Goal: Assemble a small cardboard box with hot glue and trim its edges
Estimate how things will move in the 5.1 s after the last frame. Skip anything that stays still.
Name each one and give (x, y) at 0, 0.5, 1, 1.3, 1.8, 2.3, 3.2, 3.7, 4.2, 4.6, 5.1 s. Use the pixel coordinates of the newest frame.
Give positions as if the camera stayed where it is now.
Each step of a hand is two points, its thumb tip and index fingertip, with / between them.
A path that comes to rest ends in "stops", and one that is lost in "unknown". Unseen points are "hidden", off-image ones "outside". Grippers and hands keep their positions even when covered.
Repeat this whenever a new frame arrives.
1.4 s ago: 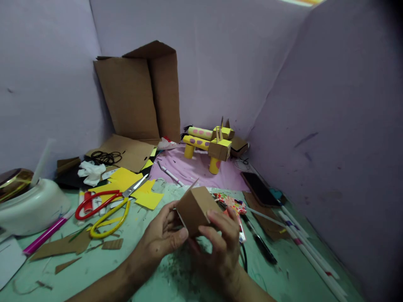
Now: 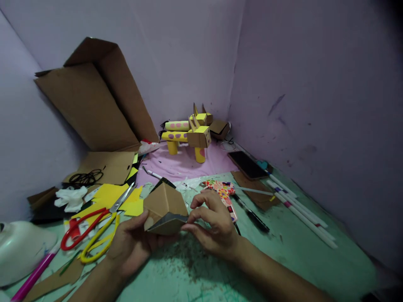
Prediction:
small brown cardboard box: (165, 208) (167, 212) (165, 211) (165, 213) (168, 214) (168, 215) (165, 240) (167, 244) (166, 240) (167, 230) (172, 208)
left hand: (153, 210)/(163, 202) (156, 215)/(165, 211) (157, 214)/(164, 209) (158, 217)/(166, 213) (158, 211)/(169, 213) (161, 210)/(168, 219) (150, 255)/(177, 222) (145, 253)/(169, 217) (147, 252)/(168, 208) (148, 243)/(162, 201) (144, 229)/(151, 195)
right hand: (183, 221)/(189, 225) (186, 217)/(188, 223) (185, 214)/(188, 220) (185, 216)/(186, 222) (184, 211)/(181, 209) (186, 212)/(186, 212) (192, 257)/(184, 182) (189, 275)/(170, 201) (186, 266)/(173, 223) (185, 247)/(178, 214) (180, 224)/(189, 192)

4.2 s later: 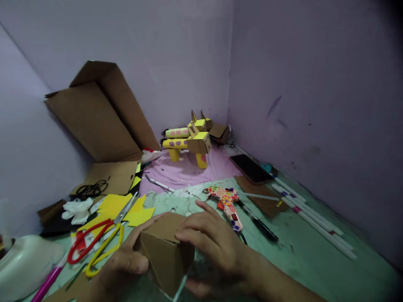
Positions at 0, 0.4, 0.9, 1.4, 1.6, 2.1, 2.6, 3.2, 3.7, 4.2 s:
small brown cardboard box: (167, 253) (168, 242) (174, 219) (173, 223) (173, 223) (175, 241) stops
left hand: (147, 267)/(169, 218) (148, 257)/(163, 212) (144, 243)/(153, 205) (175, 248)/(157, 211) (174, 250)/(158, 211) (176, 268)/(177, 225) (172, 269)/(178, 220) (176, 262)/(179, 219) (175, 266)/(180, 220) (174, 291)/(176, 215)
right hand: (188, 282)/(171, 237) (187, 260)/(177, 226) (182, 235)/(190, 201) (181, 250)/(190, 213) (177, 250)/(187, 215) (186, 262)/(176, 238) (186, 261)/(175, 240) (187, 259)/(176, 238) (198, 254)/(194, 241) (215, 236)/(215, 240)

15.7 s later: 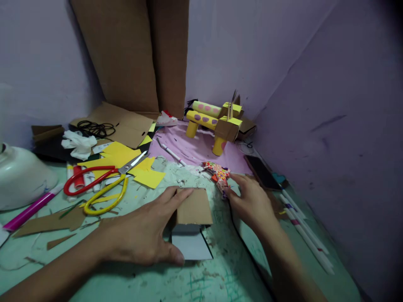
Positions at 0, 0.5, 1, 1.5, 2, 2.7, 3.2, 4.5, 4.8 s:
left hand: (185, 264)/(194, 187) (182, 270)/(195, 187) (189, 257)/(196, 188) (194, 252)/(194, 188) (180, 251)/(196, 188) (197, 247)/(181, 178) (196, 251)/(181, 180) (185, 211)/(183, 182) (185, 213)/(184, 182)
right hand: (221, 189)/(224, 182) (196, 243)/(198, 198) (195, 239)/(201, 194) (197, 245)/(200, 197) (202, 234)/(208, 184) (198, 236)/(206, 187) (200, 236)/(204, 197) (200, 226)/(202, 198) (199, 223)/(201, 199)

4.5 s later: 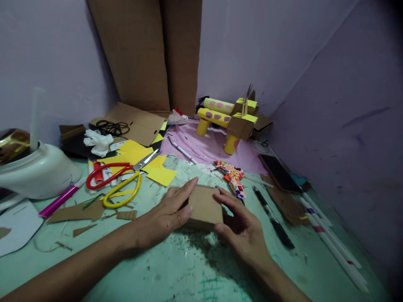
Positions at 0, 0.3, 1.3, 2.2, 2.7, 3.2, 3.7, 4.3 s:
left hand: (198, 210)/(195, 180) (198, 212)/(196, 180) (201, 227)/(199, 183) (201, 224)/(199, 184) (201, 225)/(199, 184) (201, 224)/(200, 184) (189, 223)/(197, 180) (191, 218)/(194, 180)
right hand: (213, 225)/(214, 197) (212, 223)/(214, 198) (206, 235)/(212, 205) (209, 224)/(211, 204) (210, 225)/(211, 205) (213, 227)/(212, 203) (213, 240)/(212, 202) (212, 227)/(212, 203)

